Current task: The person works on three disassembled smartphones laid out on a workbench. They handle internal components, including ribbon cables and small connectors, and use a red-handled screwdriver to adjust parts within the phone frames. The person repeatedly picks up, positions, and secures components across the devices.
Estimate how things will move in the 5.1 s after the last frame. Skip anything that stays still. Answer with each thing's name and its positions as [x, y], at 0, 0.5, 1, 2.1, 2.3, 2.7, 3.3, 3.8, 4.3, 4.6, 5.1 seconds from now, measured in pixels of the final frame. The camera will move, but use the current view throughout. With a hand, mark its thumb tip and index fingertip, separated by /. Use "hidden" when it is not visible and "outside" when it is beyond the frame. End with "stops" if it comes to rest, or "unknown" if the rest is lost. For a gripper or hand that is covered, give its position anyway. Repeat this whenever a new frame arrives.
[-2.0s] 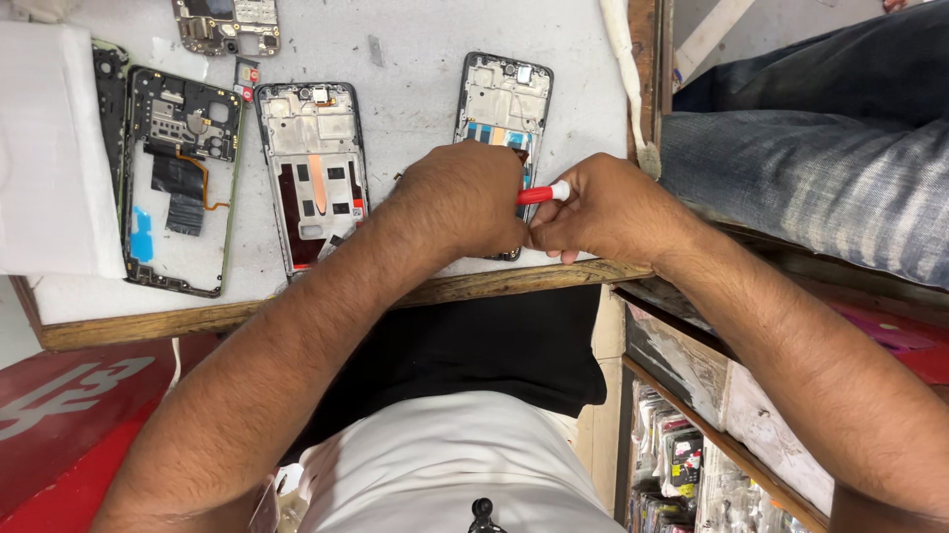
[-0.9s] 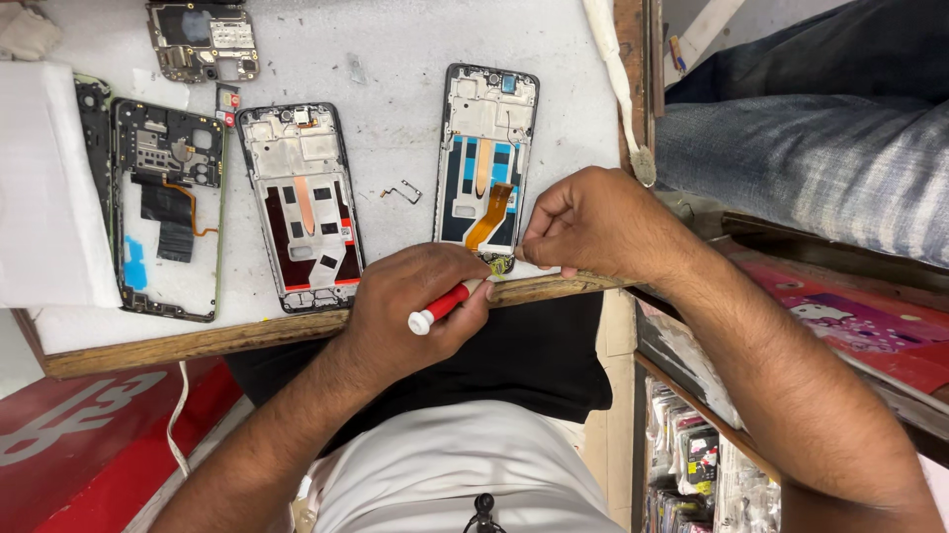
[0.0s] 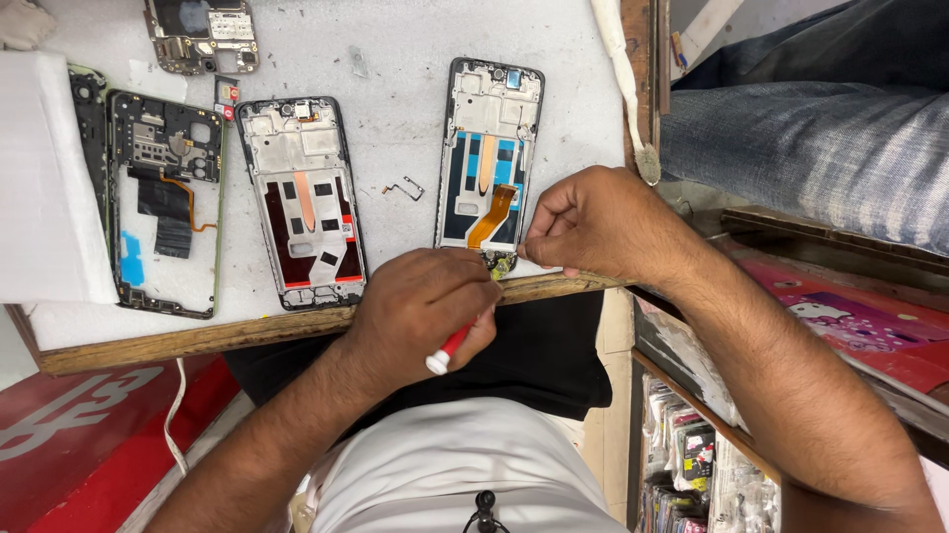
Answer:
red-handled screwdriver with white cap: [461, 332] [454, 309] [500, 302] [504, 305] [506, 303] [506, 299] [505, 298] [503, 303] [320, 221] outside outside
left hand: [487, 305]/[489, 291] [483, 294]/[484, 277] [520, 326]/[512, 294] [511, 314]/[510, 295] [511, 317]/[512, 296] [512, 318]/[513, 296] [516, 309]/[512, 293] [509, 316]/[515, 293] [321, 200]/[322, 167] [370, 13]/outside outside
right hand: [528, 254]/[540, 251] [525, 255]/[539, 253] [535, 256]/[538, 253] [519, 236]/[542, 240] [519, 232]/[546, 238] [519, 212]/[561, 209] [521, 158]/[558, 171] [519, 149]/[555, 171] [522, 149]/[553, 168] [521, 153]/[551, 170] [515, 163]/[542, 173]

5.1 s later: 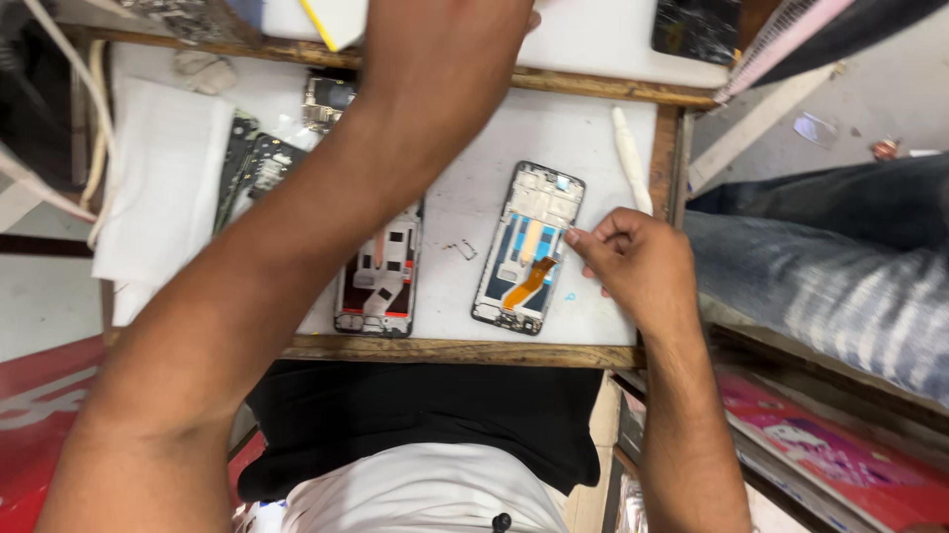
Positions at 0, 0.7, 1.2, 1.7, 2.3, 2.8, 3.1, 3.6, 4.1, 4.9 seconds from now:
red-handled screwdriver with white cap: [531, 41] outside stops
left hand: [531, 16]/[507, 9] [183, 214]/[163, 194] [483, 10]/outside outside [156, 150]/[143, 134] [224, 208]/[212, 186] [338, 286]/[335, 265] [528, 356]/[542, 318] [535, 366]/[547, 322] [537, 370]/[546, 323]
right hand: [569, 239]/[589, 252] [569, 232]/[588, 249] [616, 235]/[605, 233] [637, 266]/[633, 258] [627, 273]/[625, 266] [634, 268]/[616, 258] [629, 284]/[618, 269] [572, 342]/[566, 307] [567, 327]/[563, 279] [567, 279]/[575, 237]

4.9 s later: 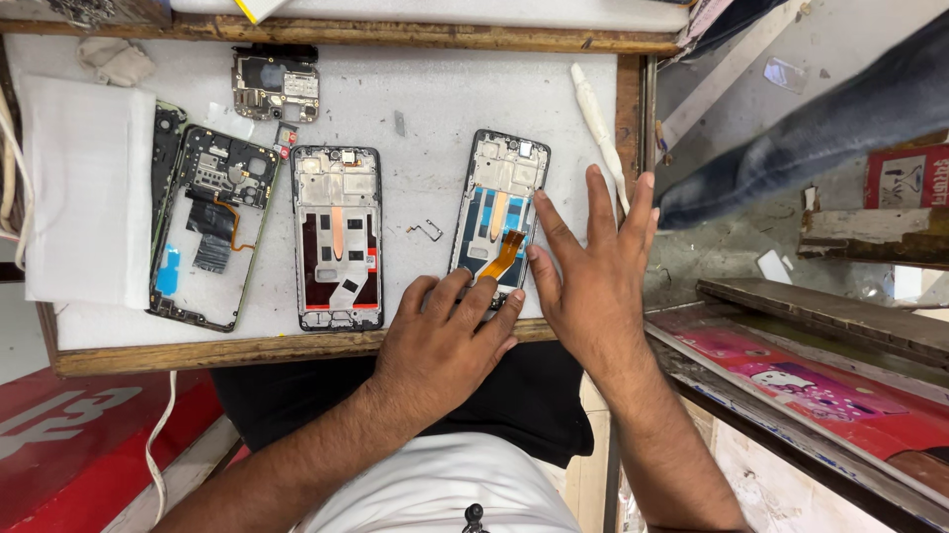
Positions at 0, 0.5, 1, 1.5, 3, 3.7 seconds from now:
left hand: [512, 348]/[515, 298] [432, 315]/[433, 290] [395, 331]/[410, 299] [492, 331]/[506, 292] [180, 294]/[175, 275] [308, 299]/[285, 274]
right hand: [533, 251]/[536, 207] [631, 262]/[637, 248] [597, 264]/[568, 259] [535, 331]/[531, 297] [543, 327]/[531, 307] [624, 369]/[617, 354]

